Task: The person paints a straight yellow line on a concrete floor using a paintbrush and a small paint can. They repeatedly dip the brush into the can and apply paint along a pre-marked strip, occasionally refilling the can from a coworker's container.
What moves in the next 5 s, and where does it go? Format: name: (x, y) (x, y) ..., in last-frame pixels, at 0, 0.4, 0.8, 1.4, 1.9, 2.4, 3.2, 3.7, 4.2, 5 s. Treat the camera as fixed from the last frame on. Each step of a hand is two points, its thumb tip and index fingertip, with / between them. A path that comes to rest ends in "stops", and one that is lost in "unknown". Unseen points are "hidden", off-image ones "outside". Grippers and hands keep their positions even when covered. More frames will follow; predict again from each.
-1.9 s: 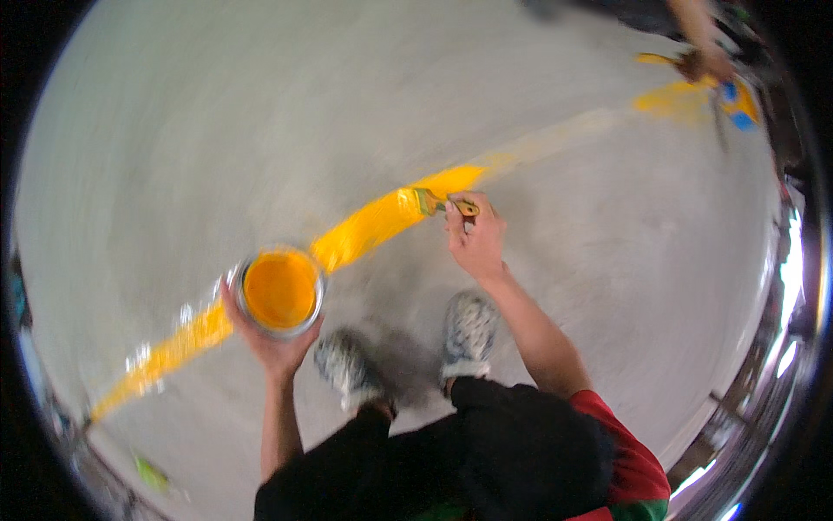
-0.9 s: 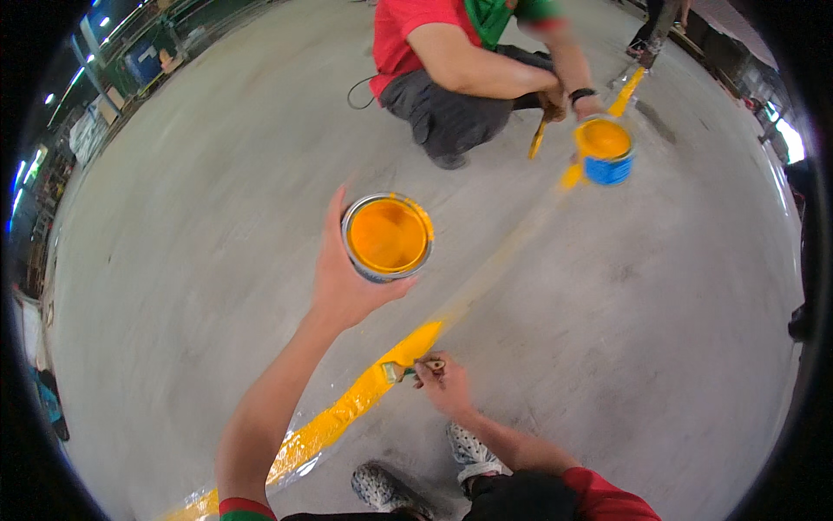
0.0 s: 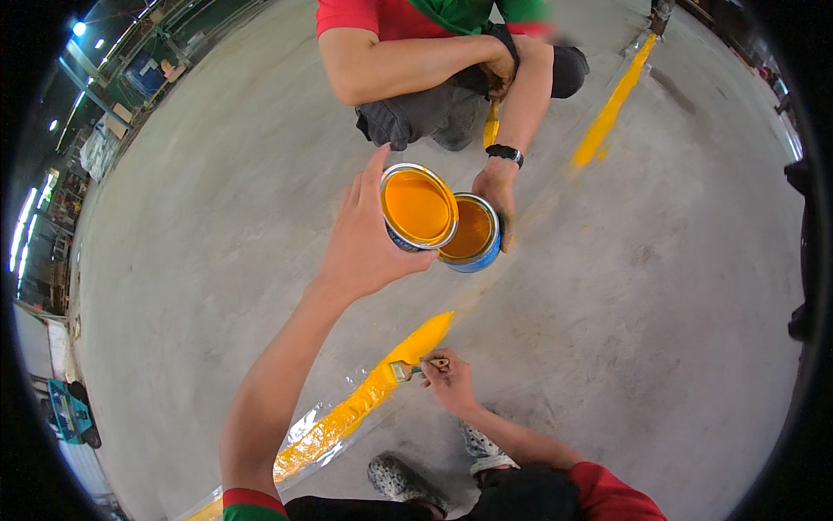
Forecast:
small blue can of yellow paint: (418, 208) (440, 205) (441, 201) (436, 198) (431, 195) (427, 198) (360, 233) (320, 331) (338, 366) (329, 426)
wooden-handled paintbrush: (418, 369) (416, 370) (420, 368) (511, 258) (511, 230) (527, 202) (420, 182) (328, 326) (382, 332) (427, 348)
left hand: (425, 249)/(383, 149) (434, 245)/(423, 145) (432, 242)/(426, 143) (432, 237)/(416, 140) (431, 237)/(406, 139) (435, 241)/(392, 142) (385, 278)/(317, 188) (350, 362)/(280, 300) (368, 383)/(299, 350) (358, 438)/(293, 421)
right hand: (424, 363)/(426, 359) (423, 365)/(425, 361) (434, 360)/(435, 355) (540, 263)/(546, 261) (531, 233)/(537, 232) (560, 206)/(563, 205) (447, 182)/(458, 164) (329, 312)/(332, 303) (384, 305)/(389, 300) (429, 360)/(426, 345)

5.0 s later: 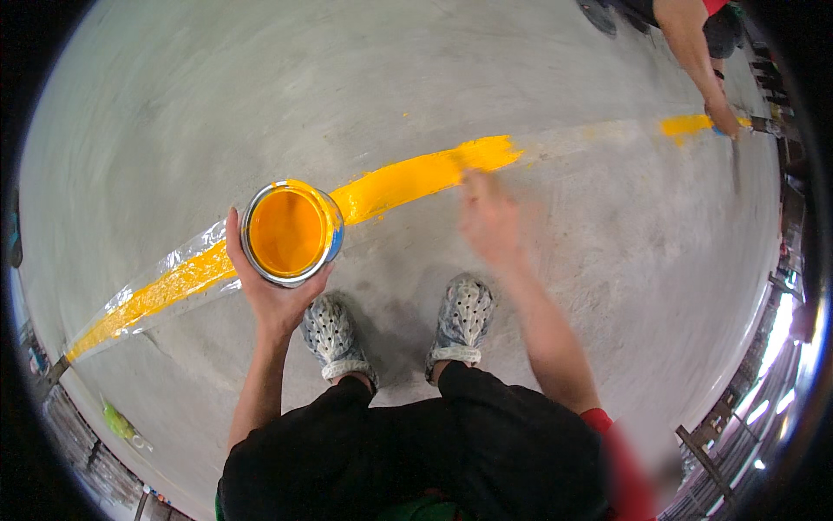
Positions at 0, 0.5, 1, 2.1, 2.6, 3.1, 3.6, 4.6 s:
small blue can of yellow paint: (290, 232) (290, 227) (285, 233) (474, 162) (449, 160) (455, 140) (468, 133) (508, 143)
wooden-handled paintbrush: (471, 175) (524, 161) (577, 149) (576, 157) (578, 150) (620, 136) (632, 143) (627, 141)
left hand: (330, 265)/(233, 210) (327, 262)/(233, 206) (323, 272)/(227, 208) (473, 202)/(453, 122) (475, 210)/(393, 110) (482, 187)/(394, 91) (498, 182)/(411, 89) (514, 185)/(481, 96)
right hand: (464, 191)/(472, 170) (515, 170)/(517, 155) (566, 153)/(570, 141) (613, 155)/(607, 149) (569, 162)/(574, 147) (606, 149)/(608, 141) (625, 146)/(629, 140) (642, 152)/(640, 145)

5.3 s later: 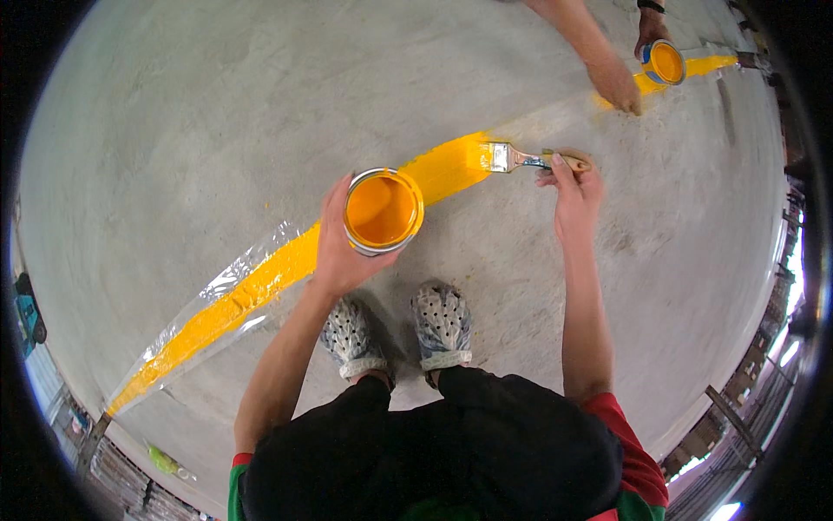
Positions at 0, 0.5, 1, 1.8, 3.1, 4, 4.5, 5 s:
small blue can of yellow paint: (383, 211) (349, 230) (345, 228) (215, 254) hidden hidden hidden hidden
wooden-handled paintbrush: (530, 159) (470, 195) (495, 170) (436, 197) hidden hidden hidden hidden
left hand: (396, 246)/(348, 177) (376, 264)/(302, 200) (376, 264)/(297, 202) (263, 266)/(165, 260) unknown
right hand: (552, 159)/(551, 154) (490, 190)/(492, 178) (498, 174)/(501, 158) (434, 213)/(433, 198) unknown

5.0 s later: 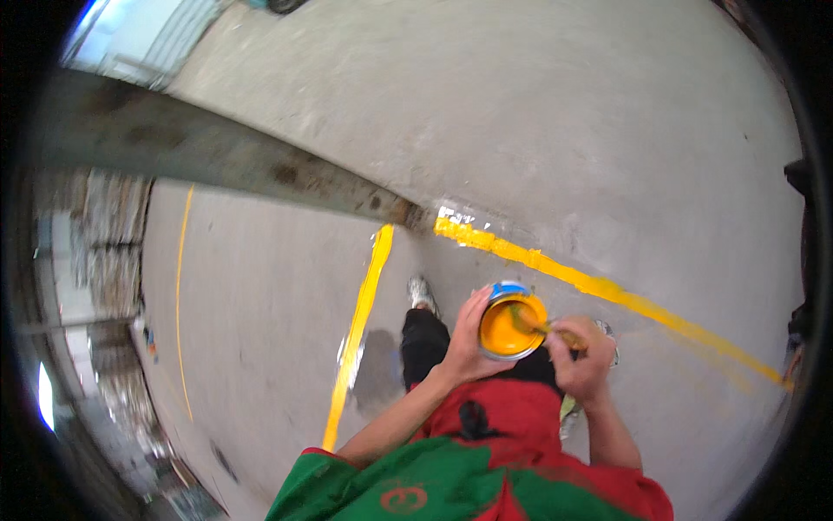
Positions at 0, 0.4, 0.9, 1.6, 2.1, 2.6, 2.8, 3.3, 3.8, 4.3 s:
small blue can of yellow paint: (513, 322) (422, 256) (421, 252) (416, 251) (419, 252) (421, 251) (423, 253) (425, 254) stops
wooden-handled paintbrush: (547, 330) (444, 258) (459, 238) (453, 231) (452, 232) (456, 240) (467, 241) (460, 242) (497, 254) (513, 261)
left hand: (515, 349)/(490, 292) (425, 284)/(411, 238) (427, 269)/(409, 239) (425, 269)/(401, 240) (428, 270)/(404, 241) (430, 270)/(406, 240) (430, 272)/(407, 240) stops
right hand: (555, 338)/(558, 326) (459, 266)/(463, 259) (470, 241)/(473, 238) (452, 232)/(453, 228) (456, 237)/(457, 233) (458, 245)/(458, 240) (470, 244)/(472, 241) (465, 249)/(466, 244) (495, 258)/(496, 254) (513, 268)/(513, 265)

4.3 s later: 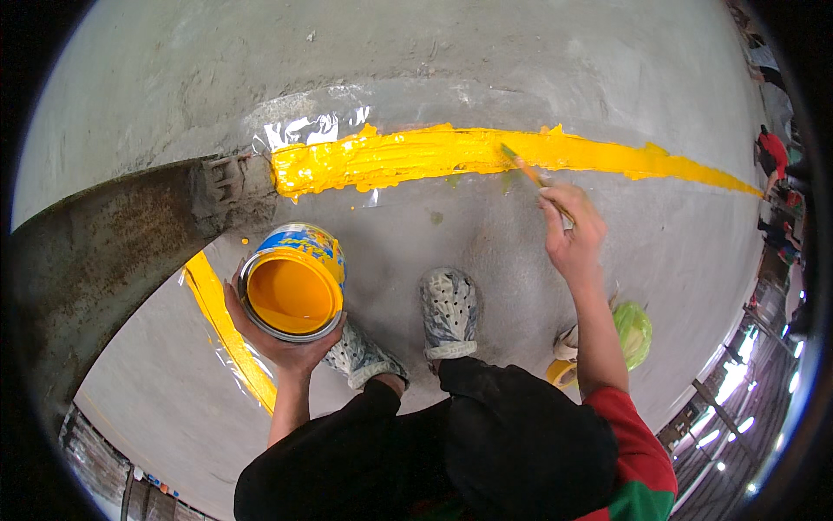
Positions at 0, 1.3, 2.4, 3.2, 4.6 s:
small blue can of yellow paint: (294, 284) (281, 299) (410, 251) (532, 196) (563, 153)
wooden-handled paintbrush: (536, 178) (421, 165) (550, 330) (636, 194) (649, 170)
left hand: (340, 314)/(224, 288) (329, 321)/(211, 313) (433, 299)/(349, 212) (522, 233)/(516, 151) (572, 206)/(561, 87)
right hand: (543, 198)/(543, 189) (410, 184)/(413, 175) (564, 334)/(579, 315) (664, 201)/(663, 193) (647, 174)/(648, 168)

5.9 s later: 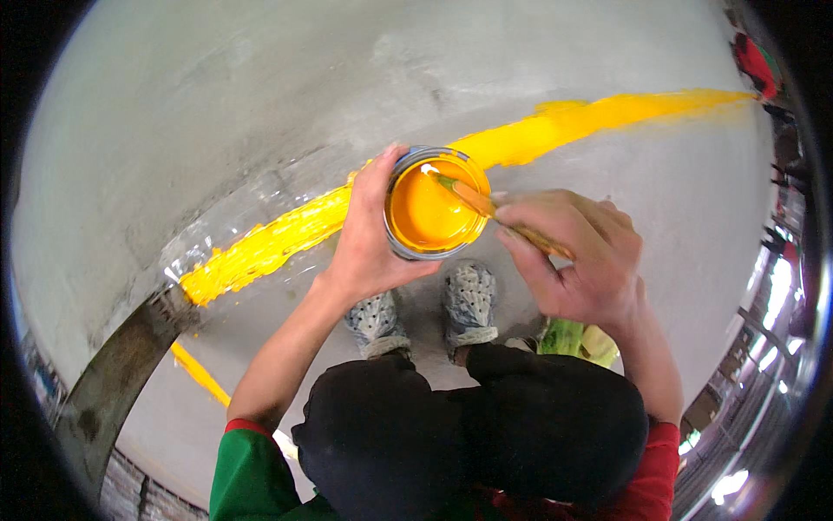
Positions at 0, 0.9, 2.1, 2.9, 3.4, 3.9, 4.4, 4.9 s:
small blue can of yellow paint: (436, 203) (439, 165) (465, 105) (456, 94) (494, 76) (544, 73) (623, 78) (643, 110)
wooden-handled paintbrush: (492, 211) (574, 132) (553, 146) (629, 121) (574, 132) (654, 106) (691, 94) (678, 111)
left hand: (434, 254)/(392, 145) (456, 206)/(394, 128) (486, 154)/(415, 45) (474, 139)/(404, 31) (511, 127)/(438, 14) (554, 114)/(510, 14) (631, 126)/(615, 31) (636, 144)/(643, 80)
right hand: (515, 234)/(512, 215) (595, 129)/(593, 125) (565, 149)/(564, 141) (627, 128)/(628, 122) (587, 133)/(587, 127) (651, 110)/(651, 105) (703, 98)/(701, 96) (684, 120)/(686, 110)

